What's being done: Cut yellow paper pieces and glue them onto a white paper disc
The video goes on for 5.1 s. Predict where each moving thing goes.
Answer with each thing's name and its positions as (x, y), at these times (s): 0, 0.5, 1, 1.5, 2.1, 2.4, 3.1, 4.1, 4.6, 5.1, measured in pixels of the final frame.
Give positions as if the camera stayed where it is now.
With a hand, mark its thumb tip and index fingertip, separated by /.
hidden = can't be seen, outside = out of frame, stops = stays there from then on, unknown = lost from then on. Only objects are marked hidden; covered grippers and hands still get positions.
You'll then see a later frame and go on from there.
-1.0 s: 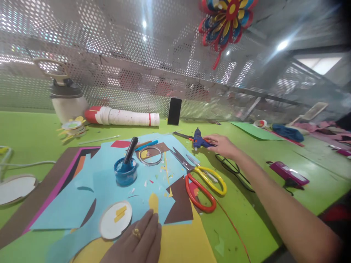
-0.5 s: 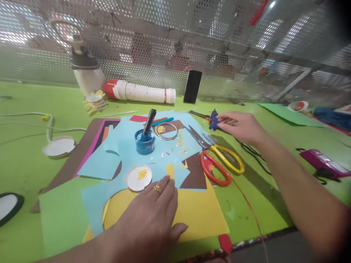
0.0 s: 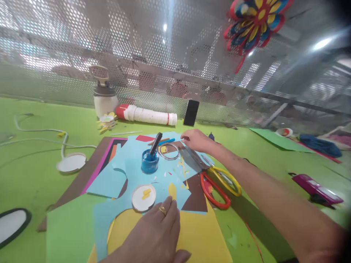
blue hot glue gun: (212, 137) (212, 137) (212, 137) (212, 137) (212, 137) (212, 137) (216, 145) stops
clear white pen: (206, 160) (206, 160) (206, 160) (206, 160) (206, 160) (206, 160) (206, 160) (229, 157) (245, 155) (233, 187)
left hand: (189, 244)/(178, 212) (189, 251)/(177, 216) (173, 219)/(177, 216) (170, 219)/(176, 217) (187, 236)/(179, 215) (183, 231)/(178, 219) (169, 219)/(174, 214) (175, 231)/(179, 230) (176, 230)/(177, 239) (175, 235)/(179, 231)
right hand: (180, 142)/(179, 138) (166, 138)/(165, 134) (170, 143)/(169, 139) (171, 142)/(170, 139) (195, 136)/(194, 133) (187, 136)/(187, 132) (207, 138)/(207, 134) unknown

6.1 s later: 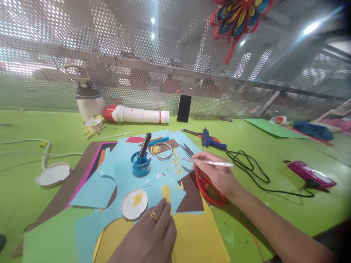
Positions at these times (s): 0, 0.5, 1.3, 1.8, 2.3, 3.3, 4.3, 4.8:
blue hot glue gun: (209, 140) (209, 140) (209, 140) (208, 140) (208, 139) (236, 129) (218, 139) (210, 143)
clear white pen: (211, 163) (186, 181) stops
left hand: (172, 231)/(172, 219) (174, 242)/(172, 230) (170, 236)/(175, 232) (170, 237)/(172, 234) (170, 237)/(173, 235) (172, 242)/(172, 247) (173, 243)/(169, 240) (174, 244)/(171, 233)
right hand: (196, 160)/(192, 161) (194, 175)/(178, 173) (223, 131)/(225, 127) (209, 143)/(209, 137) (209, 143)/(210, 137) (223, 132)/(223, 129) (177, 140)/(177, 138) (134, 143)/(141, 146)

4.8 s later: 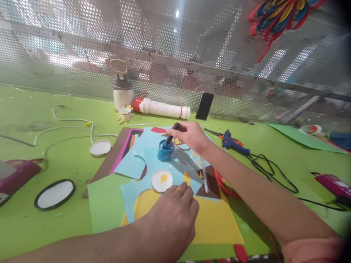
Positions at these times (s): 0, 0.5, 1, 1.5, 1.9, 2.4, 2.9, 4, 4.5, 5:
black marker with blue paint-covered end: (172, 134) (173, 135) (175, 135) (185, 129) (209, 141) (219, 161) (221, 167) (212, 169) stops
left hand: (195, 217)/(191, 210) (194, 216)/(189, 213) (193, 216)/(189, 213) (193, 216)/(189, 214) (193, 217)/(189, 216) (190, 216)/(192, 207) (194, 209)/(195, 202) (194, 219)/(195, 204) stops
right hand: (165, 131)/(170, 135) (168, 134)/(171, 136) (170, 135)/(173, 137) (185, 120)/(192, 127) (217, 127)/(218, 140) (223, 157)/(220, 156) (216, 163)/(218, 165) (207, 166)/(208, 168) (206, 166)/(207, 169) (204, 167)/(205, 169)

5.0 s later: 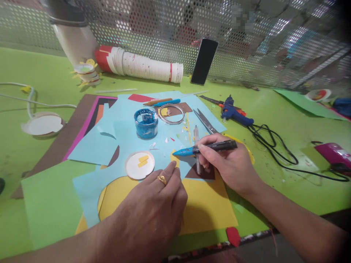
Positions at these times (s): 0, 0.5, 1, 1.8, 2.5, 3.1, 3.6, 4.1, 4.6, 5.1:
black marker with blue paint-covered end: (205, 149) (205, 152) (209, 152) (206, 154) (206, 153) (206, 154) (212, 154) (211, 155) stops
right hand: (197, 146)/(198, 148) (196, 152)/(197, 152) (200, 150)/(200, 151) (197, 153)/(196, 152) (196, 152)/(196, 152) (196, 154)/(196, 153) (205, 155)/(204, 150) (204, 156)/(202, 152) stops

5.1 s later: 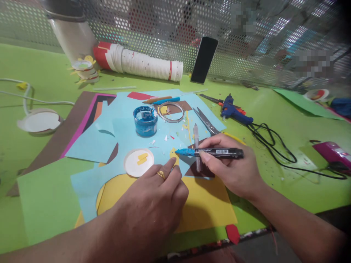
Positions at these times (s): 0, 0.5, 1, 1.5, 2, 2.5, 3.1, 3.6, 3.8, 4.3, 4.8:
black marker with blue paint-covered end: (209, 153) (209, 153) (209, 153) (209, 152) (208, 152) (208, 152) (209, 152) (215, 149) (215, 151) (232, 134) (162, 98)
left hand: (173, 199)/(179, 187) (173, 201)/(179, 188) (174, 199)/(180, 187) (173, 199)/(178, 186) (172, 201)/(179, 187) (172, 201)/(177, 188) (173, 199)/(178, 187) (172, 200)/(177, 188) (173, 198)/(178, 189) (179, 199)/(177, 187) (179, 203)/(174, 199)
right hand: (201, 154)/(200, 150) (201, 154)/(200, 150) (201, 154)/(200, 151) (201, 154)/(200, 150) (201, 153)/(199, 150) (201, 153)/(200, 150) (201, 153)/(200, 150) (206, 148)/(207, 148) (206, 150)/(207, 150) (228, 132)/(221, 126) (155, 78)/(154, 90)

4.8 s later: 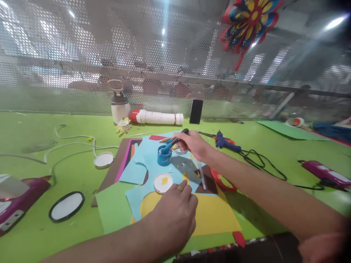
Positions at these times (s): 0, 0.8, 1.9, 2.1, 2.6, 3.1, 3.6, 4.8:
left hand: (194, 212)/(190, 211) (193, 209)/(190, 213) (199, 227)/(197, 231) (200, 224)/(197, 232) (199, 228)/(203, 239) (200, 227)/(201, 234) (188, 211)/(190, 216) (106, 203)/(107, 201)
right hand: (172, 132)/(171, 137) (206, 171)/(206, 176) (204, 167)/(200, 169) (201, 168)/(198, 169) (205, 157)/(201, 157) (195, 175)/(188, 167) (193, 174)/(187, 162) (218, 146)/(217, 150)

